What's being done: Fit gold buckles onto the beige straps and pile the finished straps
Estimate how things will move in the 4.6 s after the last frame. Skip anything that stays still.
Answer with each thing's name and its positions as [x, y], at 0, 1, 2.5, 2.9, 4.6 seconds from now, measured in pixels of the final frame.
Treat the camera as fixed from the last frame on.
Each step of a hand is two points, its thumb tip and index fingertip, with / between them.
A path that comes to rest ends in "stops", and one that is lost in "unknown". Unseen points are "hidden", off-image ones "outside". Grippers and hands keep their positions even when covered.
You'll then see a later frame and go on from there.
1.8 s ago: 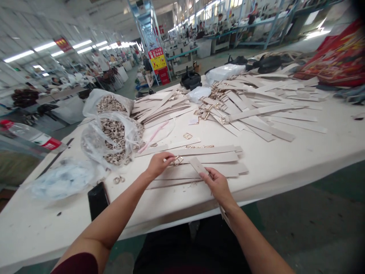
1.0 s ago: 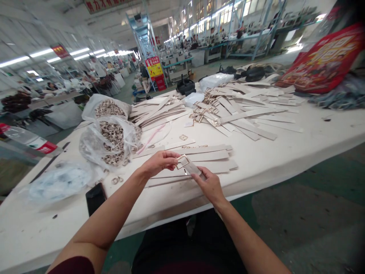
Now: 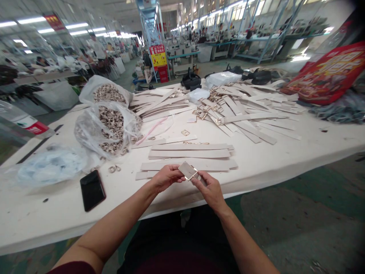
beige strap: [209, 192] [208, 203] [208, 208] [195, 197] [188, 194]
gold buckle: [191, 174] [193, 185] [191, 194] [189, 189] [163, 185]
left hand: [186, 174]/[189, 172] [188, 176]/[187, 177] [190, 188]/[188, 188] [186, 187]/[189, 182] [167, 190]/[173, 186]
right hand: [193, 180]/[193, 173] [196, 186]/[193, 185] [191, 191]/[193, 199] [186, 188]/[192, 198] [170, 194]/[176, 196]

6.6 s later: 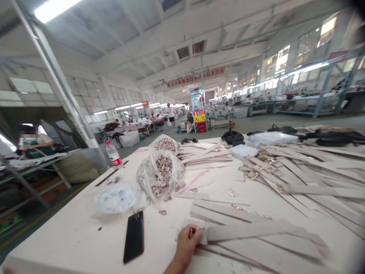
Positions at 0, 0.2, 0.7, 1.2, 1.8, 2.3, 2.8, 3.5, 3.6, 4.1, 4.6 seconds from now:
beige strap: [248, 231] [243, 221] [257, 231] [275, 242] [276, 243] [297, 266] outside outside outside outside outside
gold buckle: [193, 231] [201, 228] [213, 243] [221, 255] [225, 258] [226, 256] outside outside outside outside hidden
small beige keeper loop: hidden [234, 267] [226, 249] [233, 261] [237, 266] [243, 265] outside outside outside outside outside
left hand: [201, 228]/[200, 231] [209, 229]/[208, 227] [221, 242]/[218, 236] [231, 257]/[229, 252] [238, 271]/[234, 254] [236, 262]/[232, 252] outside outside outside outside outside

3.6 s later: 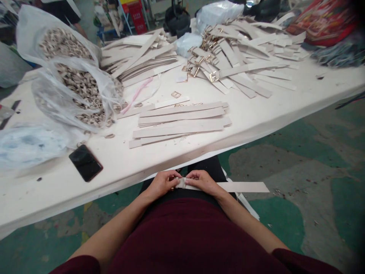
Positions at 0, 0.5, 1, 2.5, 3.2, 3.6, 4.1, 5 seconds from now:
left hand: [181, 181]/[183, 180] [183, 179]/[184, 178] [183, 181]/[183, 181] [188, 188]/[187, 174] [188, 188]/[185, 178] [183, 179]/[181, 175] [179, 178]/[181, 177] [182, 178]/[179, 179]

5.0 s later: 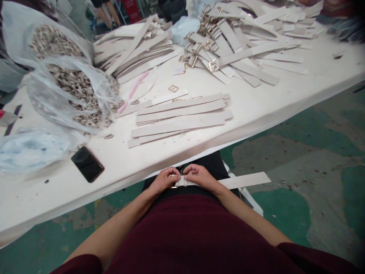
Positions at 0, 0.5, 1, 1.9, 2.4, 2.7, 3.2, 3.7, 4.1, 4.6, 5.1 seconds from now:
beige strap: [226, 183] [227, 182] [229, 182] [227, 182] [228, 182] [219, 177] [221, 176] [204, 180] [244, 56] [240, 55] [240, 55]
gold buckle: [174, 181] [174, 185] [175, 180] [177, 180] [175, 179] [178, 182] [179, 179] [179, 178] [213, 58] [211, 66] [211, 66]
beige strap: [152, 102] [152, 102] [152, 102] [152, 102] [152, 102] [152, 102] [152, 102] [152, 102] [152, 102] [152, 102] [162, 98]
small beige keeper loop: [184, 181] [185, 184] [185, 180] [182, 181] [183, 180] [183, 180] [182, 176] [183, 174] [215, 37] hidden hidden
left hand: [181, 177]/[179, 178] [181, 182]/[181, 182] [183, 176]/[181, 176] [184, 186]/[185, 177] [183, 186]/[183, 175] [182, 184]/[183, 181] [184, 181]/[185, 176] [178, 169]/[179, 165] [157, 138]/[159, 133] [157, 139]/[160, 136] [144, 131]/[145, 126]
right hand: [184, 177]/[185, 174] [188, 187]/[183, 177] [186, 176]/[190, 179] [184, 180]/[189, 180] [185, 180]/[190, 180] [183, 183]/[187, 183] [183, 179]/[188, 179] [192, 175]/[192, 174] [224, 48]/[225, 53] [159, 102]/[157, 100] [162, 98]/[163, 102]

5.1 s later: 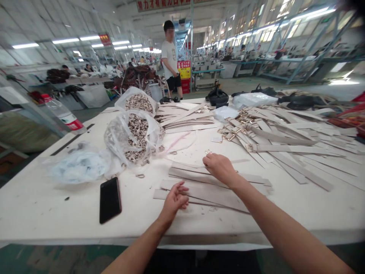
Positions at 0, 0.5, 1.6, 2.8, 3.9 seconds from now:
beige strap: [205, 161] [231, 259] [226, 232] [229, 227] [245, 249]
small beige keeper loop: hidden hidden hidden [191, 183] [196, 190]
left hand: [185, 193]/[185, 184] [210, 221]/[213, 213] [166, 172]/[168, 170] [187, 185]/[188, 178] [196, 190]/[196, 185]
right hand: [209, 165]/[207, 167] [206, 235]/[208, 245] [207, 205]/[206, 213] [209, 203]/[204, 196] [209, 204]/[206, 196]

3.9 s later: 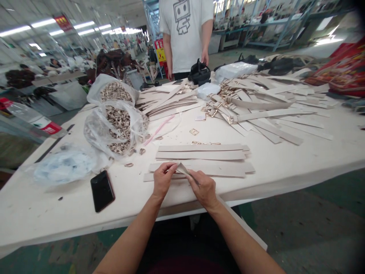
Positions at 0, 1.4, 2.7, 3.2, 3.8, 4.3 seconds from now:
beige strap: [222, 205] [223, 198] [227, 184] [227, 179] [224, 189] [218, 197]
gold buckle: [194, 132] [194, 132] [194, 132] [193, 131] [186, 138] [194, 166]
small beige keeper loop: [176, 167] [180, 172] [212, 162] [215, 163] [212, 165] [201, 167]
left hand: [176, 166]/[177, 163] [179, 179]/[183, 170] [206, 159]/[207, 156] [192, 129]/[194, 128] [185, 136]/[186, 137] [194, 163]/[198, 164]
right hand: [189, 176]/[187, 170] [189, 180]/[186, 173] [214, 159]/[212, 164] [218, 159]/[216, 165] [216, 161]/[215, 167] [202, 165]/[201, 169]

